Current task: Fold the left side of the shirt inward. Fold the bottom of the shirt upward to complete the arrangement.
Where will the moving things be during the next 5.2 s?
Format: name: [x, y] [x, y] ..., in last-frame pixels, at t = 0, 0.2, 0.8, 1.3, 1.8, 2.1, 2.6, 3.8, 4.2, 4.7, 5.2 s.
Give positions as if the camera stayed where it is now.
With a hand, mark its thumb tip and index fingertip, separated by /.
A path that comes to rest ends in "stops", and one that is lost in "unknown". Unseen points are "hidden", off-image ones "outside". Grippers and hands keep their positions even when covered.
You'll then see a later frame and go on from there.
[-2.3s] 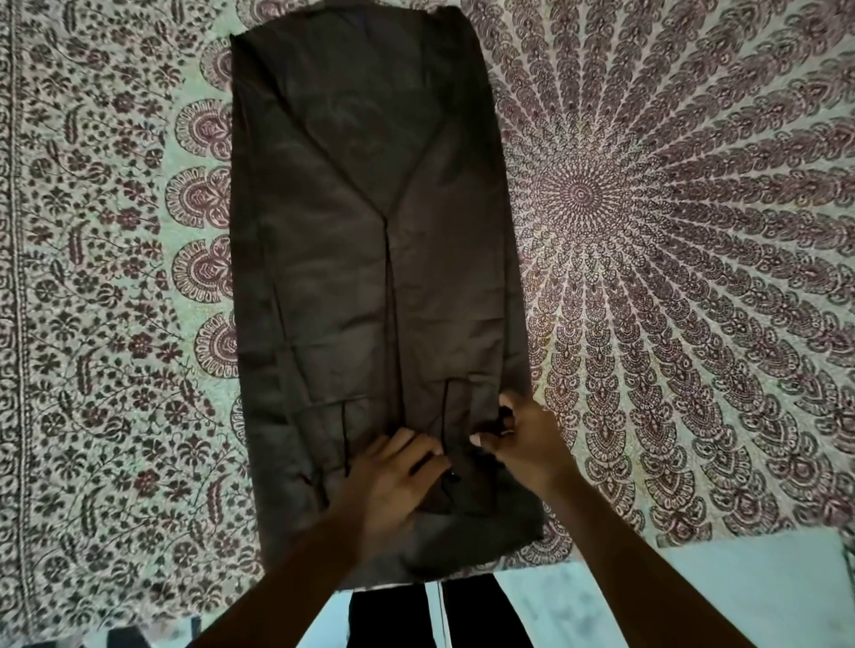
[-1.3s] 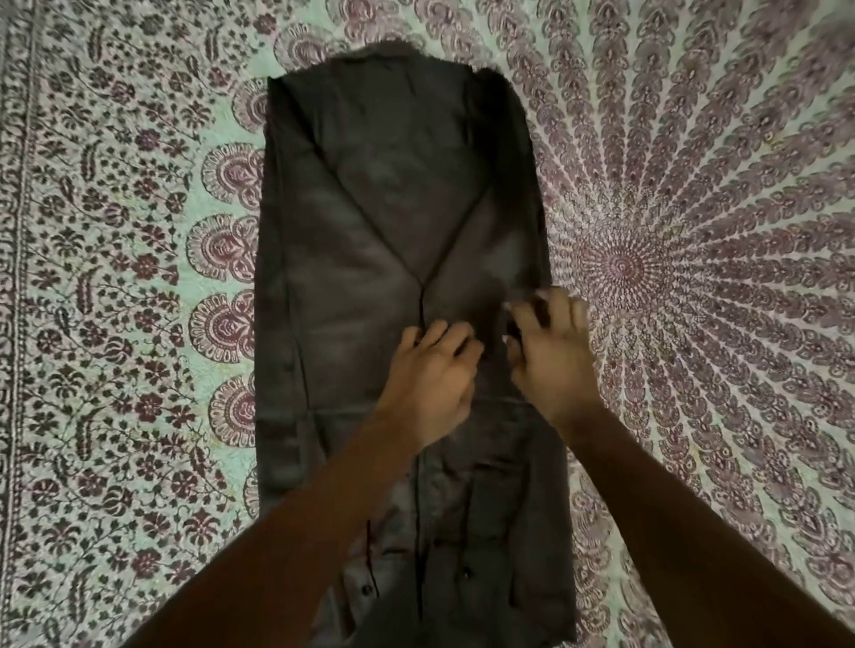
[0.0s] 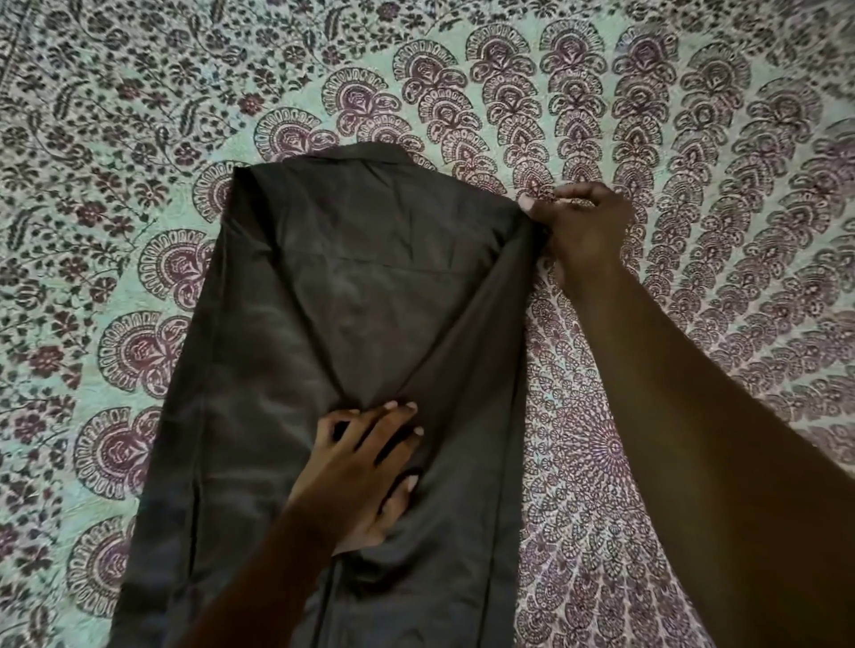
dark brown shirt: [354, 408] [353, 407] [352, 407] [352, 407] [349, 406] [348, 406] [345, 412] [339, 423] [341, 417] [342, 433] [331, 488]
left hand: [405, 480]/[407, 432] [405, 482]/[408, 433] [406, 484]/[409, 435] [407, 485]/[411, 437] [406, 483]/[410, 434] [406, 481]/[408, 435] [406, 479]/[402, 430] [397, 381]/[386, 387] [392, 378]/[382, 393] [399, 384]/[383, 389] [392, 441]/[372, 391]
right hand: [525, 210]/[553, 195] [516, 206]/[537, 198] [502, 222]/[507, 211] [493, 199]/[492, 189] [465, 209]/[478, 205] [483, 241]/[482, 209] [512, 234]/[499, 219] [469, 241]/[506, 220] [482, 239]/[522, 217] [489, 425]/[468, 386] [465, 522]/[469, 478]

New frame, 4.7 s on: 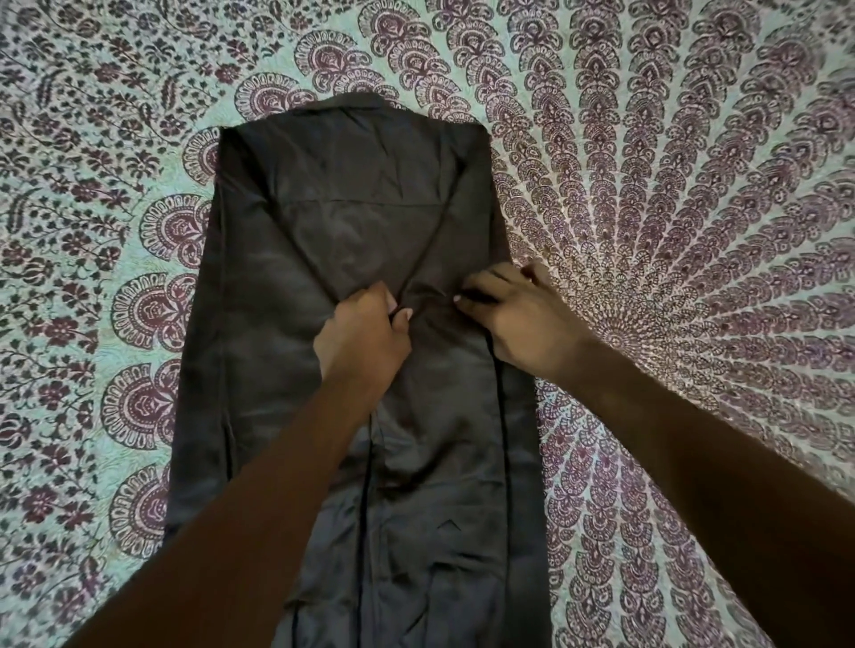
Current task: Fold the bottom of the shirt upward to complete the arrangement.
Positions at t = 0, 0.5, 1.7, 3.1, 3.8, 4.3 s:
dark brown shirt: [358, 361] [355, 402] [354, 494] [342, 491] [366, 336] [350, 340]
left hand: [406, 305]/[391, 313] [407, 354]/[382, 308] outside/[357, 645] [221, 644]/outside [199, 386]/[209, 413] [241, 426]/[211, 387]
right hand: [495, 336]/[470, 306] [485, 415]/[483, 381] outside/[501, 601] outside [495, 369]/[502, 368] [432, 418]/[468, 376]

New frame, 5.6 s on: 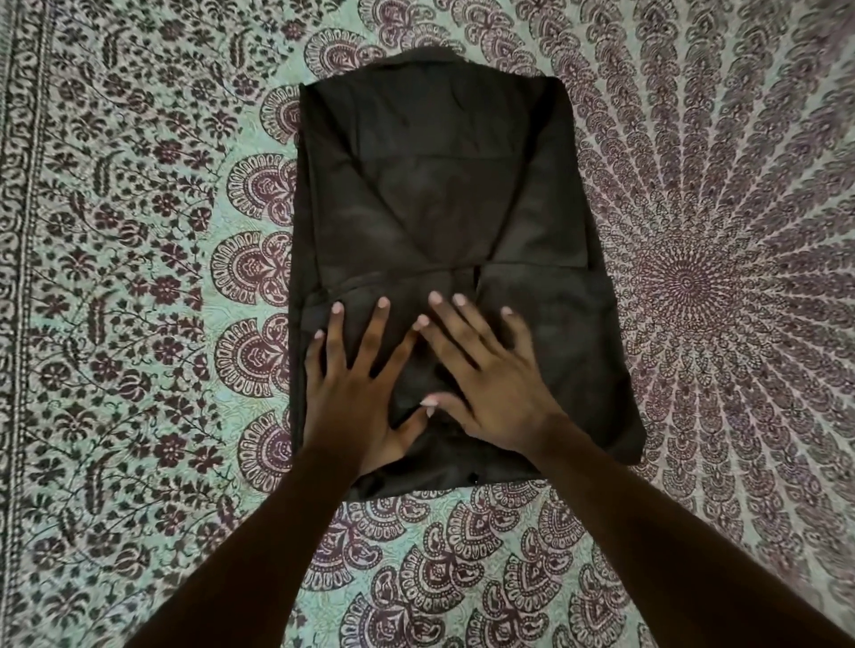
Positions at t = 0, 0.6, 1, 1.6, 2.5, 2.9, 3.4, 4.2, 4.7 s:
dark brown shirt: [452, 274] [452, 271] [451, 271] [453, 276] [459, 238] [446, 166] [437, 139] [433, 144] [465, 94]
left hand: [432, 403]/[411, 325] [430, 403]/[410, 325] [431, 402]/[411, 324] [427, 412]/[402, 335] [314, 396]/[320, 377] [267, 82]/[274, 103] [319, 24]/[289, 2] [338, 193]/[253, 188] [420, 169]/[419, 155]
right hand: [428, 387]/[435, 313] [456, 337]/[479, 304] [471, 278]/[523, 234] [491, 364]/[519, 296] [616, 385]/[608, 358] [597, 82]/[610, 44] [559, 17]/[580, 3] [472, 125]/[511, 82] [301, 109]/[367, 127]

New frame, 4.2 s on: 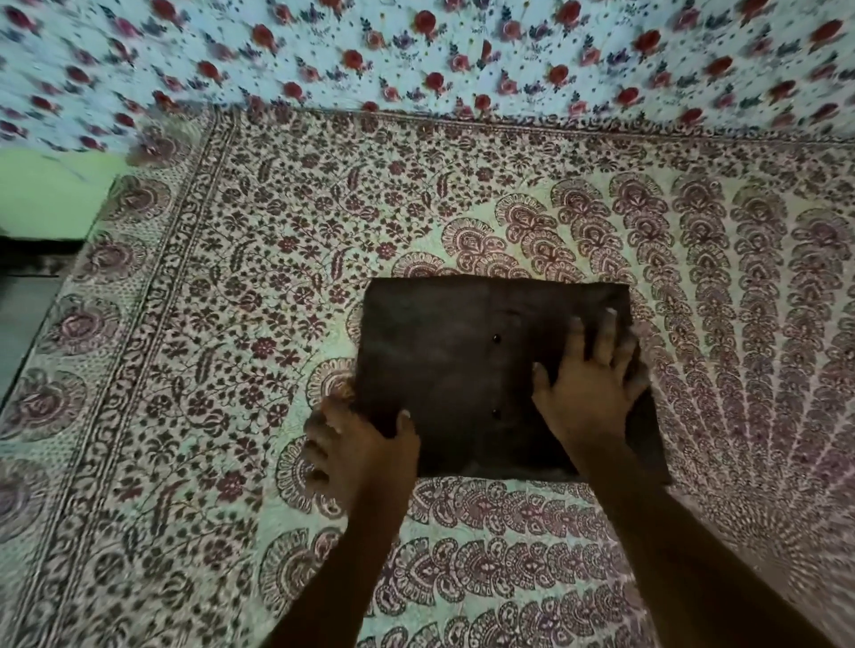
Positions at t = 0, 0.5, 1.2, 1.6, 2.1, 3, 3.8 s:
dark brown shirt: [501, 379] [539, 365] outside outside outside outside outside
left hand: [407, 415]/[332, 401] [490, 425]/[491, 412] [274, 588]/[315, 589] outside outside outside outside
right hand: [538, 362]/[576, 326] [391, 361]/[441, 354] outside outside outside outside outside

